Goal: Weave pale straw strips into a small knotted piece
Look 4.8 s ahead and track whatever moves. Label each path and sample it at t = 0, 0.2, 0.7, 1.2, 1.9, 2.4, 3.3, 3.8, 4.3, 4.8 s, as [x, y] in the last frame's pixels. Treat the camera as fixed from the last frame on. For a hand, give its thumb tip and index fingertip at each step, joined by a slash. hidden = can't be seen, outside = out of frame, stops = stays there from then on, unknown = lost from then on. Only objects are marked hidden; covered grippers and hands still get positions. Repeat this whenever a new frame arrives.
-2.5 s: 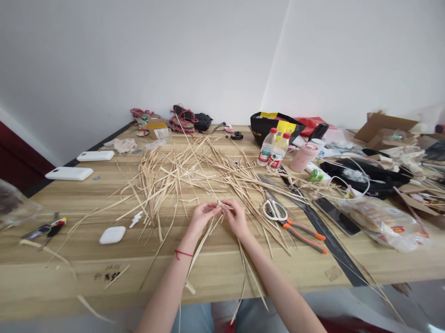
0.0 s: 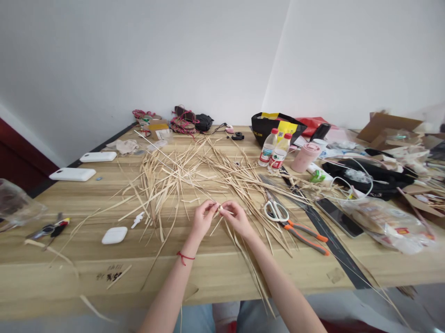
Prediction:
left hand: [220, 206]/[219, 208] [219, 205]/[220, 208] [223, 209]/[220, 201] [225, 210]/[224, 202] [229, 213]/[224, 203] [228, 212]/[225, 206] [226, 208]/[224, 208] stops
right hand: [221, 212]/[221, 208] [222, 211]/[221, 208] [227, 206]/[224, 202] [228, 204]/[226, 203] [228, 204]/[226, 206] [231, 201]/[227, 205] [228, 205]/[225, 206] stops

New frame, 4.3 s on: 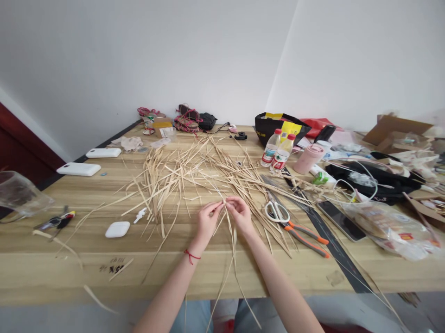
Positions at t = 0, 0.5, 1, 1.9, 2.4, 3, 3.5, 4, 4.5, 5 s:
knotted pale straw piece: [225, 202] [224, 202] [216, 204] [217, 209] [218, 210] [217, 207] [218, 207] [219, 209] [221, 210] [221, 205]
left hand: [224, 207]/[226, 204] [224, 207]/[224, 203] [213, 201]/[212, 200] [216, 203]/[215, 205] [219, 206]/[217, 207] [216, 202]/[215, 202] [215, 202]/[211, 197] [215, 202]/[211, 198] [216, 203]/[211, 201] [211, 200]/[207, 198]
right hand: [228, 206]/[229, 200] [228, 206]/[226, 201] [233, 200]/[225, 203] [223, 215]/[218, 212] [219, 211]/[217, 218] [227, 205]/[219, 213] [224, 215]/[223, 214] [223, 216]/[224, 218] [222, 217]/[228, 216] [230, 208]/[230, 208]

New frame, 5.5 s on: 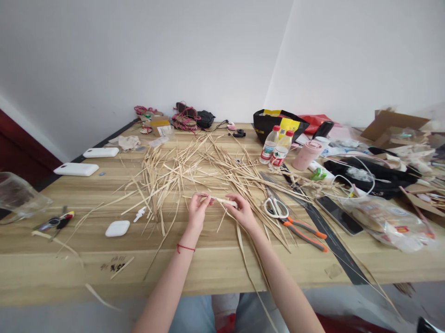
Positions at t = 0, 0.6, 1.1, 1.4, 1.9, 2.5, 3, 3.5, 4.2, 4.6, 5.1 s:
knotted pale straw piece: [221, 201] [222, 202] [222, 203] [221, 202] [220, 201] [220, 203] [221, 207] [228, 204] [236, 205] [237, 204] [232, 207]
left hand: [211, 198]/[207, 196] [215, 200]/[211, 197] [215, 200]/[211, 198] [213, 199]/[208, 197] [212, 198]/[206, 197] [210, 198]/[206, 196] [218, 202]/[215, 194] [225, 205]/[224, 209] [233, 221]/[231, 220] [233, 214]/[232, 213] [230, 212]/[233, 212]
right hand: [226, 206]/[226, 197] [223, 209]/[222, 203] [226, 209]/[224, 206] [227, 209]/[226, 207] [228, 209]/[228, 208] [227, 210]/[226, 210] [222, 211]/[219, 219] [232, 200]/[227, 208] [238, 196]/[233, 202] [239, 194]/[235, 200] [234, 198]/[228, 205]

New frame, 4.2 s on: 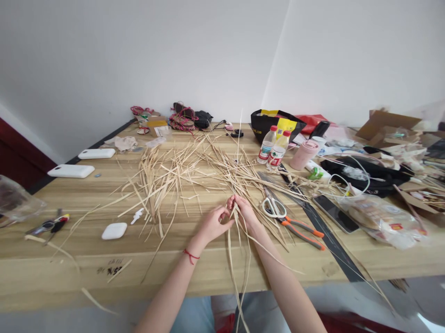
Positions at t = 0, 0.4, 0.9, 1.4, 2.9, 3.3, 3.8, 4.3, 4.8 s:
knotted pale straw piece: [234, 205] [236, 204] [231, 207] [229, 208] [225, 210] [226, 211] stops
left hand: [232, 221]/[230, 220] [231, 215]/[231, 214] [228, 213]/[231, 213] [228, 214]/[229, 210] [226, 213]/[224, 210] [226, 216]/[224, 212] [226, 216]/[223, 212] [229, 220]/[229, 217] [231, 215]/[224, 210]
right hand: [236, 196]/[232, 202] [238, 195]/[234, 200] [232, 199]/[227, 205] [230, 200]/[225, 206] [226, 207]/[227, 202] [226, 207]/[224, 197] [228, 207]/[225, 196] [227, 212]/[223, 203] [227, 212]/[225, 203]

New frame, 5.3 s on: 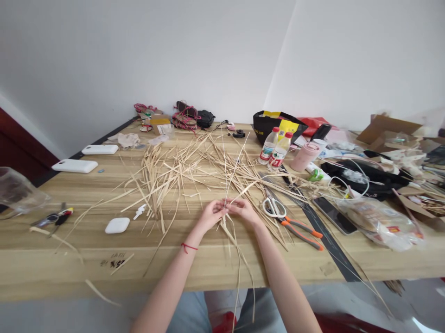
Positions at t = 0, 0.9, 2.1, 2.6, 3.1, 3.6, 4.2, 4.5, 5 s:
right hand: [229, 208]/[224, 200] [230, 204]/[230, 200] [231, 200]/[235, 194] stops

